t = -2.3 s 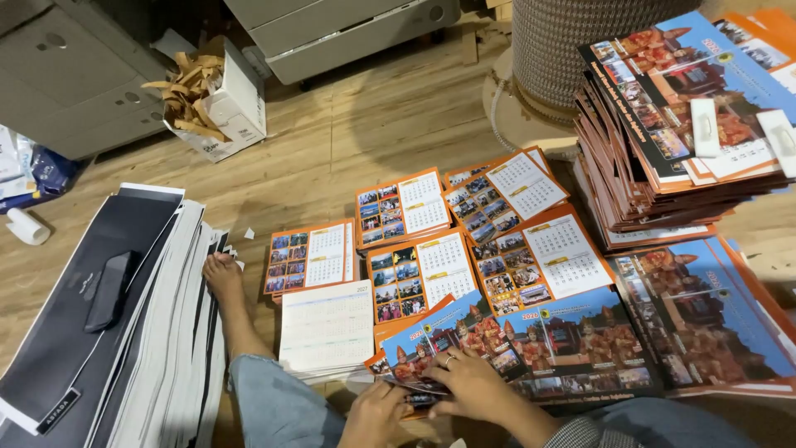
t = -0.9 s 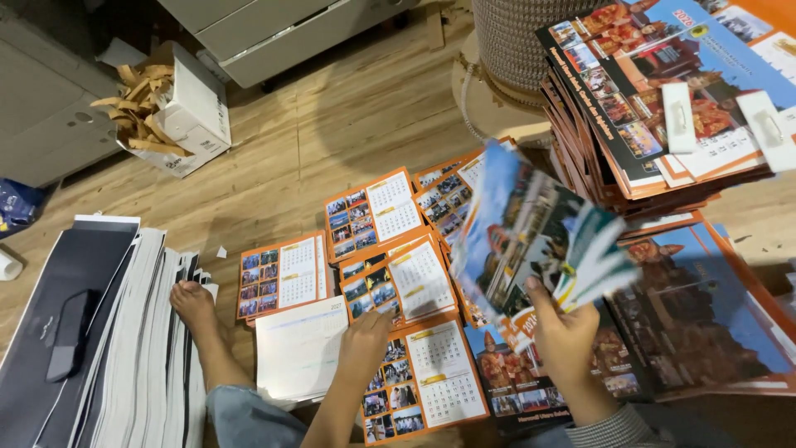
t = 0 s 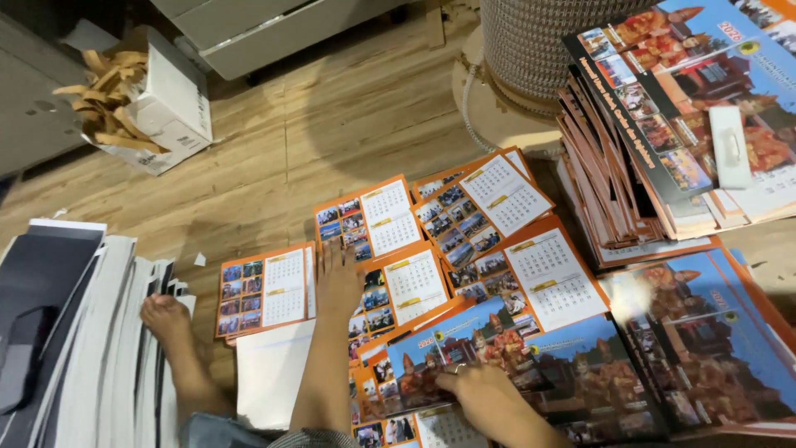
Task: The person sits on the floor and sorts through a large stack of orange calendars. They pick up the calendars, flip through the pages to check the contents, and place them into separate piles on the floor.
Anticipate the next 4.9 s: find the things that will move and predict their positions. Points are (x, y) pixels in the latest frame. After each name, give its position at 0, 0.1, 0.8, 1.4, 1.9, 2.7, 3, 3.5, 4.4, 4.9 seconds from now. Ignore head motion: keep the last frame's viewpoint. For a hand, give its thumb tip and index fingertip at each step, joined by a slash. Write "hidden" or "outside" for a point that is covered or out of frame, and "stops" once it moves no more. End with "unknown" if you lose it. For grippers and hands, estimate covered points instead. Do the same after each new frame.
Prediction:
bundle of calendar pages with blue cover: (458, 358) (455, 358) (459, 358) (434, 320) (438, 368) (434, 366) (425, 372) (427, 391) (407, 408) (383, 385)
orange calendar page: (264, 291) (264, 291) (264, 291) (264, 291) (264, 291) (260, 291) (238, 303) (371, 447) hidden hidden
left hand: (363, 271)/(351, 247) (362, 269)/(353, 246) (351, 259)/(356, 241) (261, 325)/(269, 327) (378, 416)/(374, 416) (281, 317)/(288, 296) (262, 313)/(259, 307) outside (333, 424)/(319, 409) (328, 409)/(325, 392)
right hand: (485, 393)/(439, 381) (485, 393)/(441, 379) (484, 396)/(443, 385) (487, 377)/(464, 352) (422, 432)/(420, 393) (438, 421)/(422, 397) (432, 406)/(422, 392) (445, 428)/(404, 416) (424, 432)/(418, 412) (425, 419)/(429, 403)

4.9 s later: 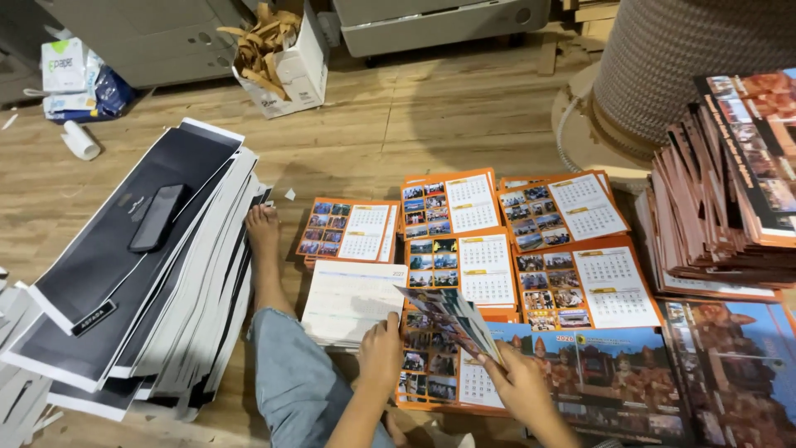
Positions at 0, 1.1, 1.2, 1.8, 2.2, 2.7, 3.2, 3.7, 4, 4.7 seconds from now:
bundle of calendar pages with blue cover: (450, 324) (466, 310) (463, 310) (500, 294) (453, 345) (445, 378) (451, 348) (455, 365) (729, 367) (754, 370)
white year-overview calendar page: (354, 301) (354, 301) (354, 301) (353, 283) (421, 371) hidden hidden hidden hidden hidden
left hand: (388, 336)/(392, 321) (387, 333)/(382, 330) (383, 338)/(384, 327) (345, 304)/(342, 311) (439, 399)/(425, 384) (394, 379)/(389, 376) (398, 361)/(395, 347) (327, 259)/(325, 255) (418, 354)/(422, 349) (444, 379)/(442, 355)
right hand: (482, 358)/(484, 350) (492, 351)/(502, 337) (491, 351)/(506, 334) (514, 348)/(518, 345) (467, 374)/(474, 374) (442, 434)/(433, 394) (539, 349)/(543, 334) (530, 375)/(528, 342) (791, 419)/outside (678, 392)/(685, 367)

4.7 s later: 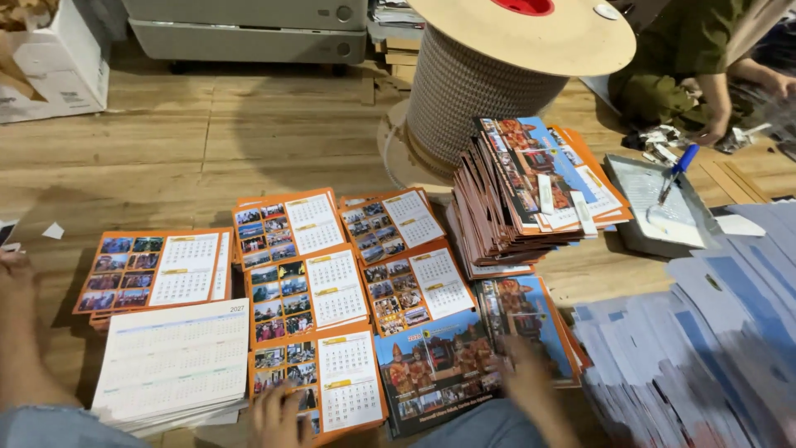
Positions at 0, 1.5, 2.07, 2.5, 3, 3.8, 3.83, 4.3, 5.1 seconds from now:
bundle of calendar pages with blue cover: (442, 371) (470, 248) (423, 283) (430, 280) (441, 287) (425, 286) (422, 288) (323, 373) (319, 389)
left hand: (310, 417)/(305, 393) (363, 376)/(351, 346) (385, 332)/(395, 327) (409, 310)/(417, 301) (375, 265)/(374, 245) (407, 298)/(403, 297) (408, 305)/(402, 298) outside/(274, 431) (283, 444)/(279, 435)
right hand: (498, 362)/(499, 341) (497, 297)/(512, 281) (421, 313)/(408, 299) (416, 311)/(414, 301) (461, 304)/(455, 289) (428, 318)/(417, 294) (429, 314)/(417, 296) (347, 413)/(315, 393) outside/(320, 415)

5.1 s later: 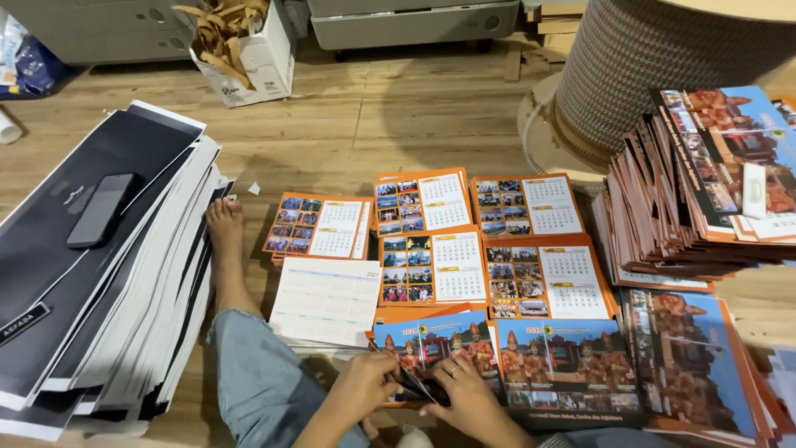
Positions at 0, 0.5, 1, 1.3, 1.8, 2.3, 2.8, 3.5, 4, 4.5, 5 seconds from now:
bundle of calendar pages with blue cover: (433, 351) (456, 325) (561, 275) (568, 275) (572, 280) (616, 257) (480, 309) (476, 323) (499, 306) (457, 310) (457, 318)
left hand: (398, 388)/(395, 379) (396, 290)/(398, 269) (415, 309)/(417, 278) (412, 304)/(424, 281) (413, 304)/(431, 288) (441, 316)/(452, 305) (461, 318)/(446, 318) (406, 225)/(410, 222) (412, 210)/(409, 213) (438, 343)/(442, 339) (355, 249)/(326, 241)
right hand: (423, 409)/(431, 375) (494, 349)/(491, 335) (595, 290)/(601, 279) (602, 284)/(607, 277) (605, 288)/(608, 277) (606, 307)/(624, 292) (467, 349)/(475, 326) (505, 356)/(475, 335) (505, 328)/(510, 325) (462, 363)/(451, 335) (466, 359)/(449, 329)

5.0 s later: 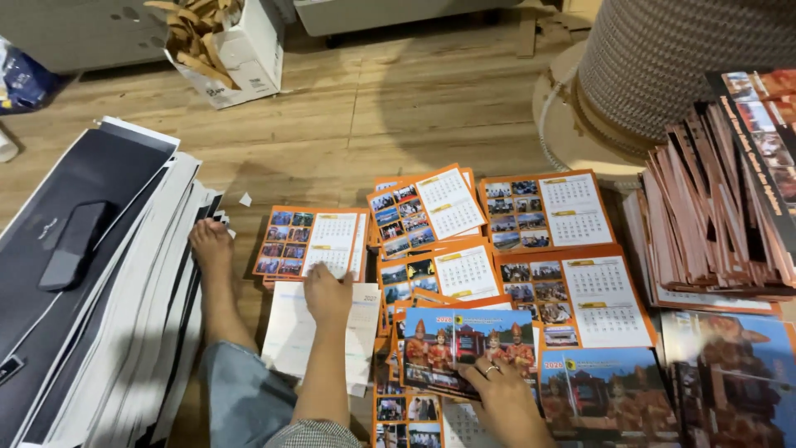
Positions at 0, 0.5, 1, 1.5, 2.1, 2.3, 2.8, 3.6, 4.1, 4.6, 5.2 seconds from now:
bundle of calendar pages with blue cover: (466, 351) (472, 352) (472, 339) (468, 370) (446, 408) (444, 407) (439, 413) (433, 398) outside (434, 439) (424, 437)
orange calendar page: (311, 244) (316, 245) (405, 359) (419, 376) hidden hidden hidden hidden hidden hidden hidden
white year-overview calendar page: (317, 331) (317, 331) (317, 331) (317, 331) (317, 331) (317, 331) (317, 329) (408, 418) hidden hidden hidden
left hand: (351, 270)/(319, 263) (344, 261)/(350, 248) (454, 410)/(455, 402) (379, 406)/(384, 405) (392, 425)/(384, 406) (363, 405)/(359, 369) (343, 379)/(347, 367) (374, 446)/(371, 431) (365, 433)/(357, 431) (363, 442)/(363, 418) (364, 445)/(346, 405)
right hand: (477, 399)/(457, 364) (482, 403)/(465, 369) (497, 393)/(478, 360) (480, 411)/(456, 373) (445, 444)/(435, 417) (448, 442)/(437, 414) (444, 444)/(435, 417) (453, 446)/(450, 422) outside (493, 425)/(510, 397) (486, 433)/(519, 393)

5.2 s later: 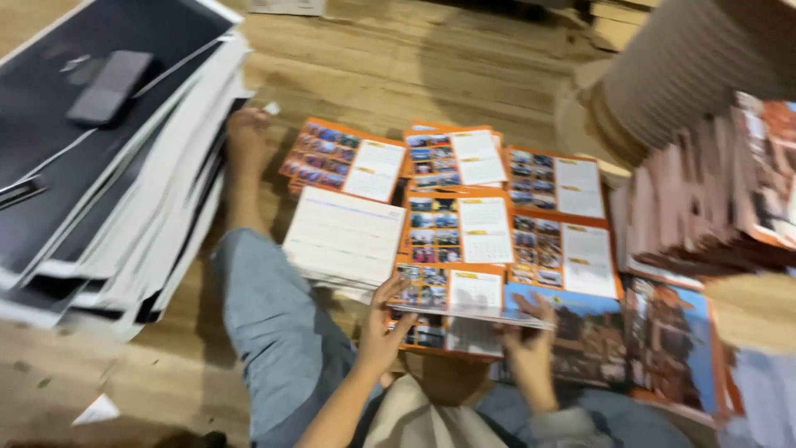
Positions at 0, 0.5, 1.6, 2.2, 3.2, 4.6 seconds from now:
bundle of calendar pages with blue cover: (466, 311) (459, 311) (701, 358) (673, 345) (679, 347) (679, 347)
blue calendar cover sheet: (572, 339) (572, 339) (572, 339) (572, 339) (572, 339) (604, 226)
left hand: (412, 312)/(398, 280) (404, 317)/(399, 309) (423, 330)/(428, 312) (424, 326)/(427, 312) (423, 328)/(428, 312) (534, 288)/(539, 268)
right hand: (504, 325)/(535, 299) (522, 322)/(535, 303) (689, 420)/(707, 417) (678, 375)/(666, 384) (576, 371)/(568, 361) (654, 260)/(656, 258)

